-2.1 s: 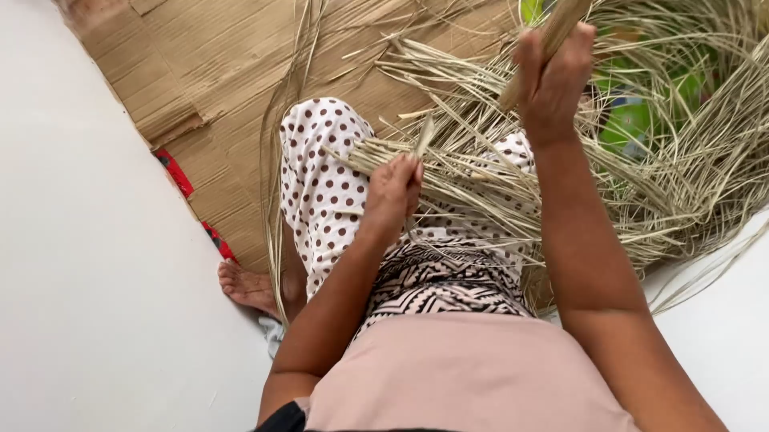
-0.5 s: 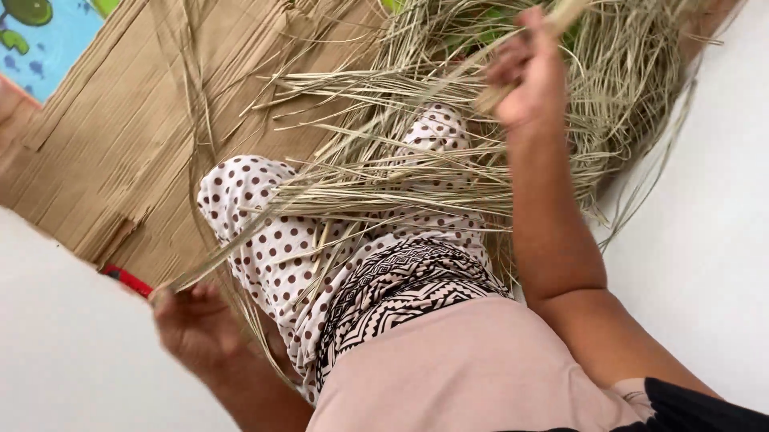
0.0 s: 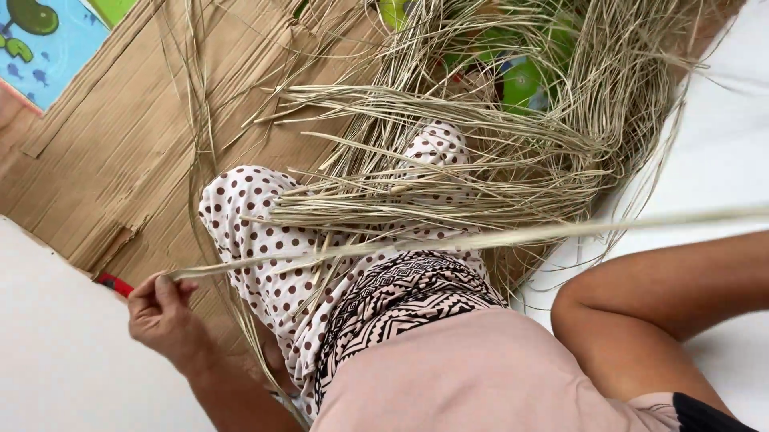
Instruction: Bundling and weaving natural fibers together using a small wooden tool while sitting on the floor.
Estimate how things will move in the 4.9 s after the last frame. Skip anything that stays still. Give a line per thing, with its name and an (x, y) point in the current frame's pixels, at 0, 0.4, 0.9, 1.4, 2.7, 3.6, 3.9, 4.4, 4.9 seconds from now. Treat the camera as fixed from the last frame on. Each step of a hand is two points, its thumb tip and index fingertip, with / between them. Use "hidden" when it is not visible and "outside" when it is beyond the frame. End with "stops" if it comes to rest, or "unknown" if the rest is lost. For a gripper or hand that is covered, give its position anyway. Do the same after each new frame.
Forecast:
flat wooden scraping tool: (447, 124) (389, 163) (328, 204) (335, 215) (325, 212) (332, 204) (328, 203) (331, 199) (326, 206)
small bunch of long dried fiber strands: (469, 241) (407, 221) (319, 192) (326, 203) (328, 207) (330, 213) (334, 203) (341, 196) (334, 206)
left hand: (159, 281)/(156, 281) (223, 262)/(222, 263) (331, 226)/(335, 220) (318, 222)/(331, 231) (321, 225)/(337, 237) (317, 214)/(337, 225) (327, 218)/(337, 221) (331, 217)/(338, 220) (327, 220)/(339, 228)

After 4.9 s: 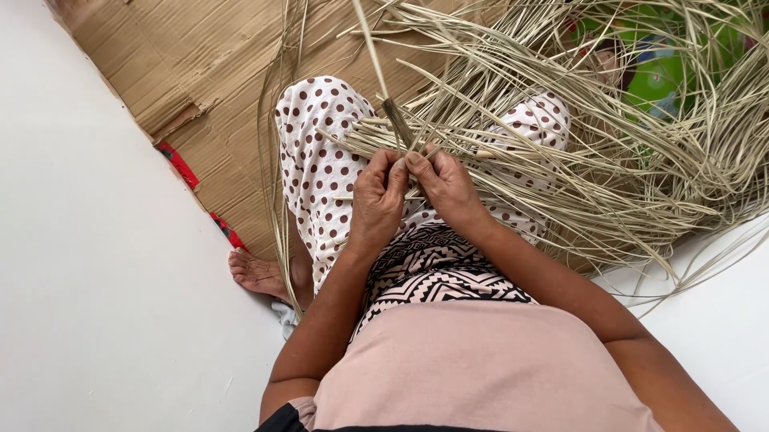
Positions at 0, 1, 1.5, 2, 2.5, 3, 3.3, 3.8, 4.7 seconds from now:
flat wooden scraping tool: (410, 144) (441, 140) (425, 164) (576, 99) (387, 161) (451, 163) (508, 140) (445, 106) (487, 131)
small bunch of long dried fiber strands: (418, 146) (410, 149) (419, 173) (463, 158) (415, 174) (412, 184) (415, 179) (424, 140) (430, 94)
left hand: (406, 160)/(414, 172) (378, 158)/(387, 169) (406, 175)/(411, 188) (367, 187)/(371, 194) (387, 186)/(392, 200) (357, 210)/(361, 223) (309, 215)/(315, 228) (409, 135)/(402, 118) (414, 111)/(423, 105)
right hand: (411, 158)/(413, 180) (453, 146)/(443, 163) (426, 149)/(422, 187) (613, 74)/(557, 117) (391, 174)/(382, 175) (452, 140)/(454, 173) (514, 110)/(505, 143) (451, 92)/(436, 124) (500, 134)/(500, 161)

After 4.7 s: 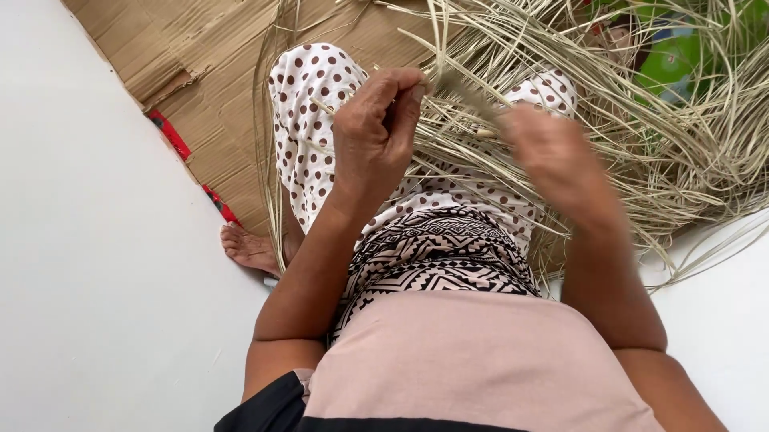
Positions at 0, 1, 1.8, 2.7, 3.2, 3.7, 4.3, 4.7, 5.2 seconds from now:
flat wooden scraping tool: (495, 118) (444, 124) (399, 116) (431, 97) (489, 112) (438, 92) (516, 99) (718, 66) (424, 112)
small bunch of long dried fiber strands: (437, 74) (404, 140) (401, 135) (430, 117) (434, 128) (434, 121) (445, 124) (523, 66) (424, 127)
left hand: (421, 92)/(430, 86) (367, 162)/(368, 173) (386, 150)/(391, 163) (424, 127)/(432, 128) (386, 146)/(390, 160) (426, 135)/(427, 117) (381, 148)/(382, 158) (400, 114)/(399, 131) (420, 126)/(426, 144)
right hand: (508, 121)/(507, 150) (447, 103)/(453, 144) (412, 125)/(418, 147) (436, 110)/(424, 130) (502, 85)/(488, 128) (446, 114)/(429, 128) (528, 80)/(510, 119) outside/(733, 11) (435, 120)/(421, 145)

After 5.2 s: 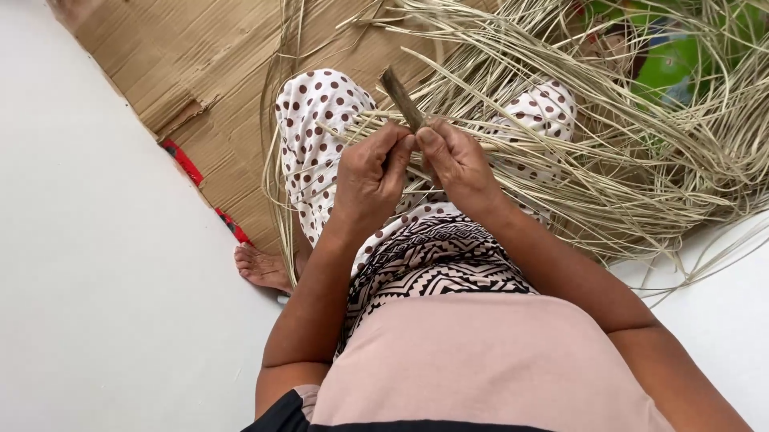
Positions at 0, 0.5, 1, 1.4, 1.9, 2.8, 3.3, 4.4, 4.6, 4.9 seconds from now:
flat wooden scraping tool: (416, 122) (405, 128) (502, 112) (422, 120) (411, 158) (462, 140) (621, 78) (520, 108) (501, 102) (455, 110)
small bunch of long dried fiber strands: (416, 137) (408, 143) (395, 125) (414, 141) (415, 132) (411, 148) (456, 89) (425, 118) (408, 118) (447, 133)
left hand: (410, 137)/(417, 154) (400, 148)/(404, 169) (290, 129)/(290, 132) (408, 153)/(416, 157) (403, 141)/(414, 143) (358, 171)/(365, 181) (284, 127)/(287, 137) (331, 147)/(336, 155) (318, 137)/(313, 118) (440, 142)/(446, 133)
right hand: (426, 130)/(416, 154) (418, 138)/(420, 165) (520, 92)/(504, 138) (435, 113)/(415, 140) (425, 146)/(396, 161) (468, 116)/(458, 152) (649, 41)/(615, 80) (538, 74)/(520, 124) (517, 84)/(503, 131) (459, 131)/(440, 137)

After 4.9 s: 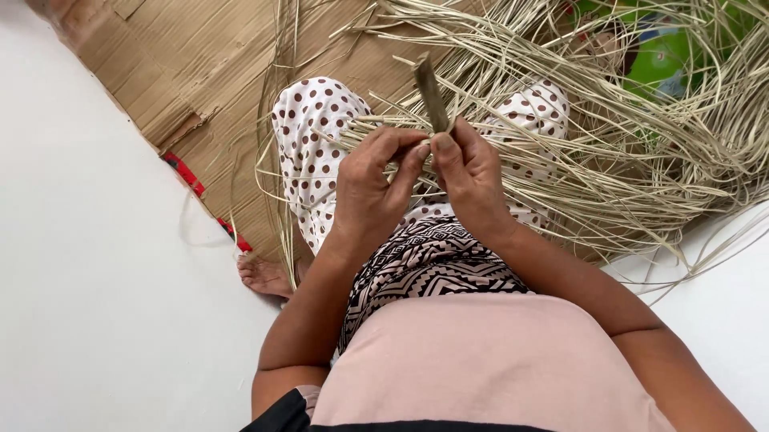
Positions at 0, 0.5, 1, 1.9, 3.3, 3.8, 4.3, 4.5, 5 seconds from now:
flat wooden scraping tool: (437, 116) (469, 140) (683, 50) (432, 144) (447, 135) (438, 125) (434, 130) (406, 127) (457, 138)
small bunch of long dried fiber strands: (430, 139) (432, 136) (507, 83) (405, 142) (394, 149) (404, 141) (401, 150) (405, 150) (396, 152)
left hand: (423, 149)/(429, 140) (408, 155)/(412, 156) (385, 143)/(386, 139) (387, 157)/(391, 163) (342, 171)/(347, 171) (366, 149)/(391, 145) (369, 165)/(378, 160) (398, 162)/(407, 152) (332, 181)/(339, 186)
right hand: (442, 137)/(424, 143) (483, 88)/(454, 115) outside (426, 124)/(436, 158) (451, 118)/(446, 153) (443, 112)/(441, 148) (436, 127)/(438, 153) (410, 139)/(410, 157) (466, 116)/(461, 156)

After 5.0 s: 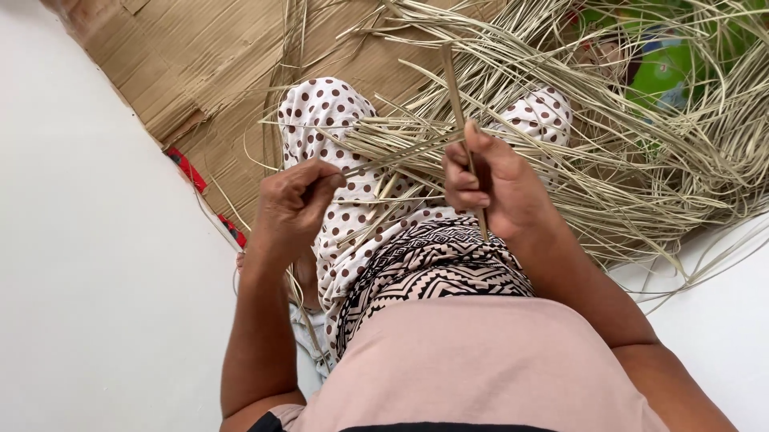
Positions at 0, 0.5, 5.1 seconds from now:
flat wooden scraping tool: (464, 142) (412, 140) hidden
small bunch of long dried fiber strands: (402, 154) (416, 160) (459, 113)
left hand: (339, 181)/(345, 186) (408, 165)/(416, 171) (477, 108)/(481, 111)
right hand: (473, 119)/(467, 159) (424, 154)/(426, 177) unknown

